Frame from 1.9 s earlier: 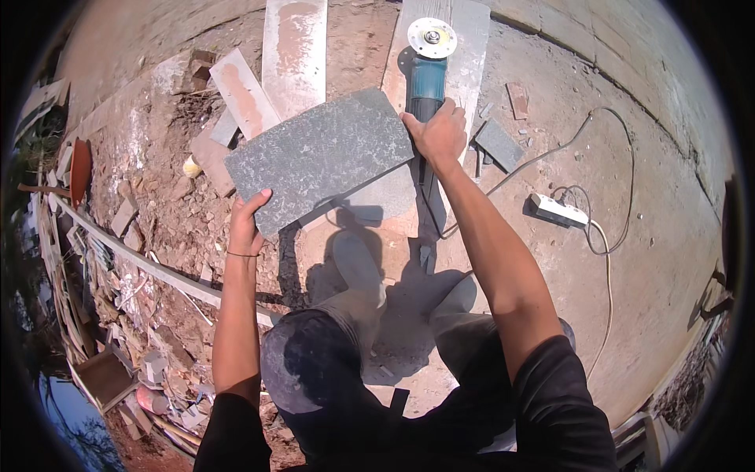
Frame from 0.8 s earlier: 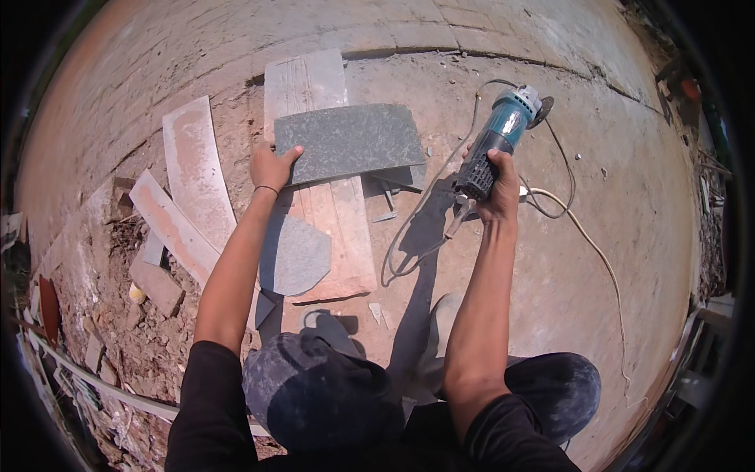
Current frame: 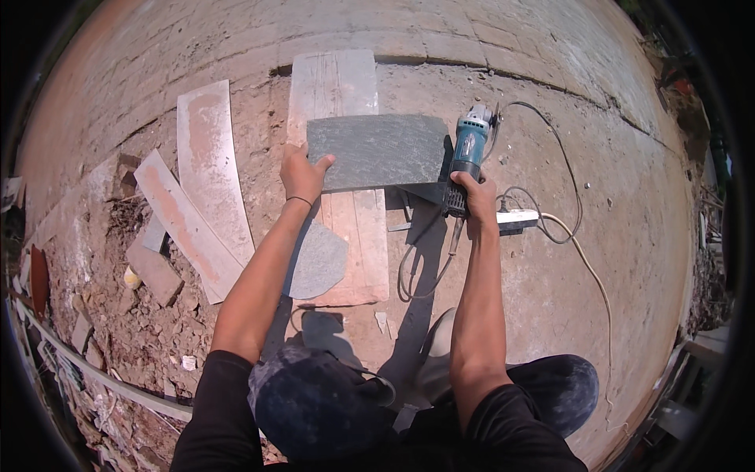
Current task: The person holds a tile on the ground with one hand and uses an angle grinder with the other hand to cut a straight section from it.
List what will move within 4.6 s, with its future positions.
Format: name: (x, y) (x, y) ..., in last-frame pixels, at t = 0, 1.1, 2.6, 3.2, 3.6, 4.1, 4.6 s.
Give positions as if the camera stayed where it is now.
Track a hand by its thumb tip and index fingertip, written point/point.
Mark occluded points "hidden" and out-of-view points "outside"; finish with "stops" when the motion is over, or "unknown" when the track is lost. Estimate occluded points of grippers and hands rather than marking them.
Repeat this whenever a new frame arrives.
teal angle grinder: (470, 151) (492, 160) (464, 134) (469, 142) (469, 135) (459, 131) (408, 144)
left hand: (331, 159)/(307, 148) (330, 166)/(317, 155) (415, 204)/(414, 212) (370, 162)/(348, 128) (348, 166)/(324, 138) (350, 167)/(330, 141) (336, 173)/(320, 143)
right hand: (456, 173)/(458, 171) (474, 178)/(472, 175) (426, 158)/(442, 150) (436, 166)/(450, 160) (438, 163)/(450, 156) (431, 158)/(444, 149) (395, 183)/(417, 171)

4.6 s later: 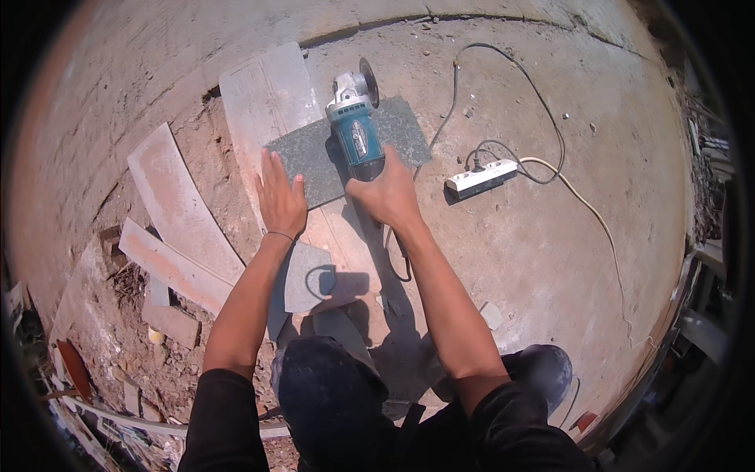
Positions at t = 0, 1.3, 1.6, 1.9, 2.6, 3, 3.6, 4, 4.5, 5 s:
teal angle grinder: (359, 136) (308, 135) (308, 132) (309, 130) (310, 132) (312, 136) (315, 145) (318, 151) (322, 159) (328, 174)
dark grey rectangular stone tile: (330, 152) (346, 126) (346, 126) hidden hidden hidden hidden hidden (349, 128) hidden
left hand: (298, 179)/(273, 155) (293, 164)/(262, 136) (296, 164)/(262, 135) unknown
right hand: (355, 183)/(377, 159) (302, 180)/(335, 150) (306, 178)/(338, 150) (302, 178)/(337, 147) (300, 181)/(339, 148) (304, 181)/(341, 152) (308, 187)/(344, 164) (311, 196)/(345, 171) (317, 208)/(350, 179) (325, 224)/(356, 194)

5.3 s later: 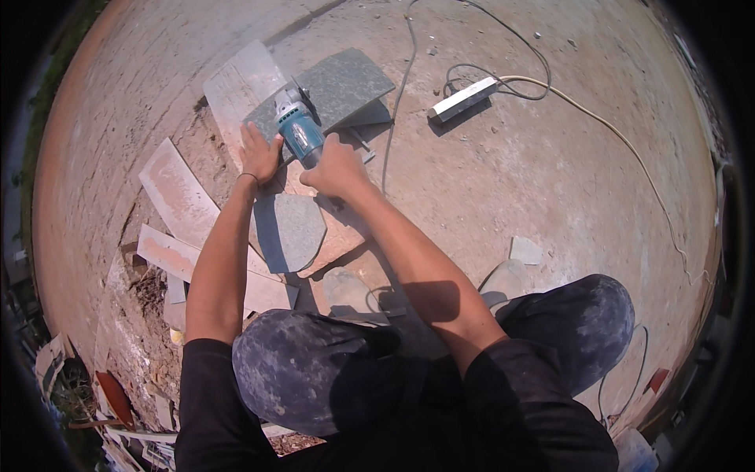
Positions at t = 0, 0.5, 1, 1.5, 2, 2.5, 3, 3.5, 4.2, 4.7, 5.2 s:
teal angle grinder: (301, 132) (308, 142) (313, 149) (318, 157) (321, 162) (322, 161) (319, 155) (312, 145) (303, 133) (296, 122) (290, 114)
right hand: (313, 178)/(334, 151) (321, 189)/(342, 159) (327, 197)/(348, 168) (333, 206)/(355, 178) (336, 212)/(359, 179) (337, 211)/(360, 180) (333, 203)/(354, 172) (326, 191)/(346, 161) (317, 179)/(339, 150) (304, 168)/(332, 137) (294, 154)/(324, 127)

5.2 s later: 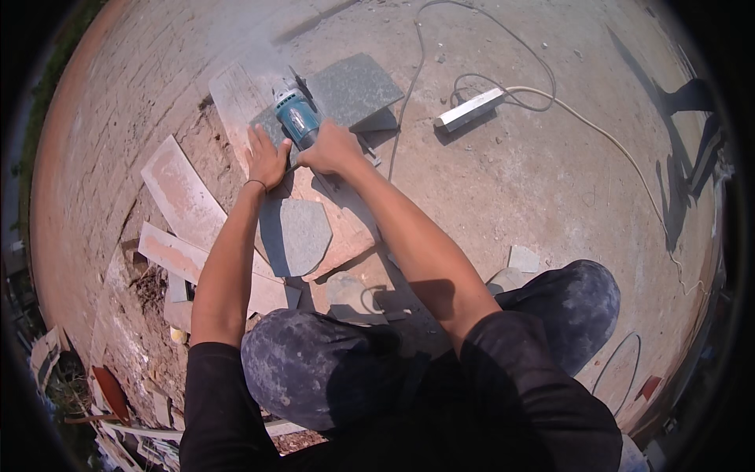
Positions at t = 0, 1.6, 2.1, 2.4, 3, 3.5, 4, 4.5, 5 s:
teal angle grinder: (298, 118) (289, 106) (289, 106) (292, 107) (293, 110) (297, 114) (297, 118) stops
right hand: (302, 159)/(331, 132) (290, 147)/(319, 118) (290, 149)/(319, 121) (289, 148)/(322, 121) (290, 148)/(324, 125) (295, 151)/(328, 125) (303, 158)/(330, 134) stops

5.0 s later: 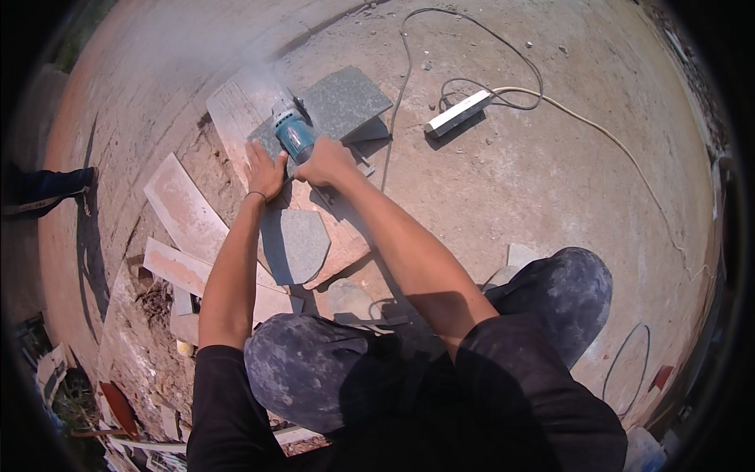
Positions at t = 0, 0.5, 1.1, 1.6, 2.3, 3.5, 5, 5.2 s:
teal angle grinder: (294, 135) (290, 130) (281, 119) (286, 127) (292, 131) (298, 142) (307, 153) hidden
right hand: (299, 175)/(327, 148) (291, 164)/(319, 141) (283, 155)/(308, 132) (288, 162)/(317, 136) (296, 170)/(323, 146) (308, 183)/(331, 155) (315, 195)/(339, 168) unknown

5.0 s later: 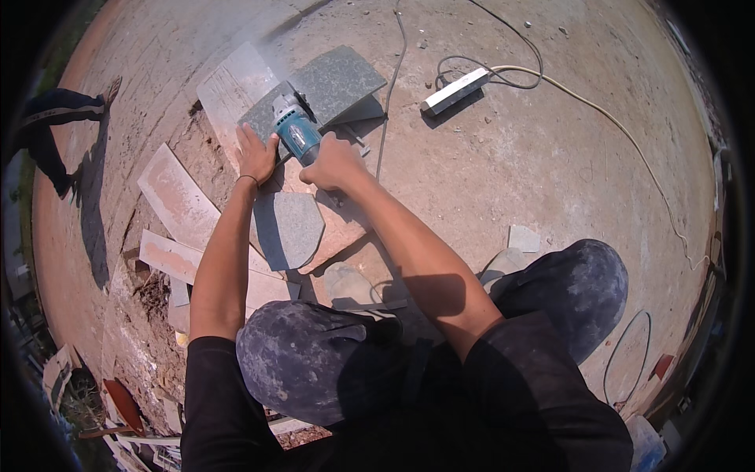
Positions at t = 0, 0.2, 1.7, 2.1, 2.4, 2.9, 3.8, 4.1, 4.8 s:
teal angle grinder: (298, 135) hidden (304, 142) (307, 144) (307, 147) (307, 150) (406, 102) (408, 101) (385, 101)
dark grey rectangular stone tile: hidden hidden hidden hidden hidden (264, 117) (291, 122) (288, 129) (289, 123)

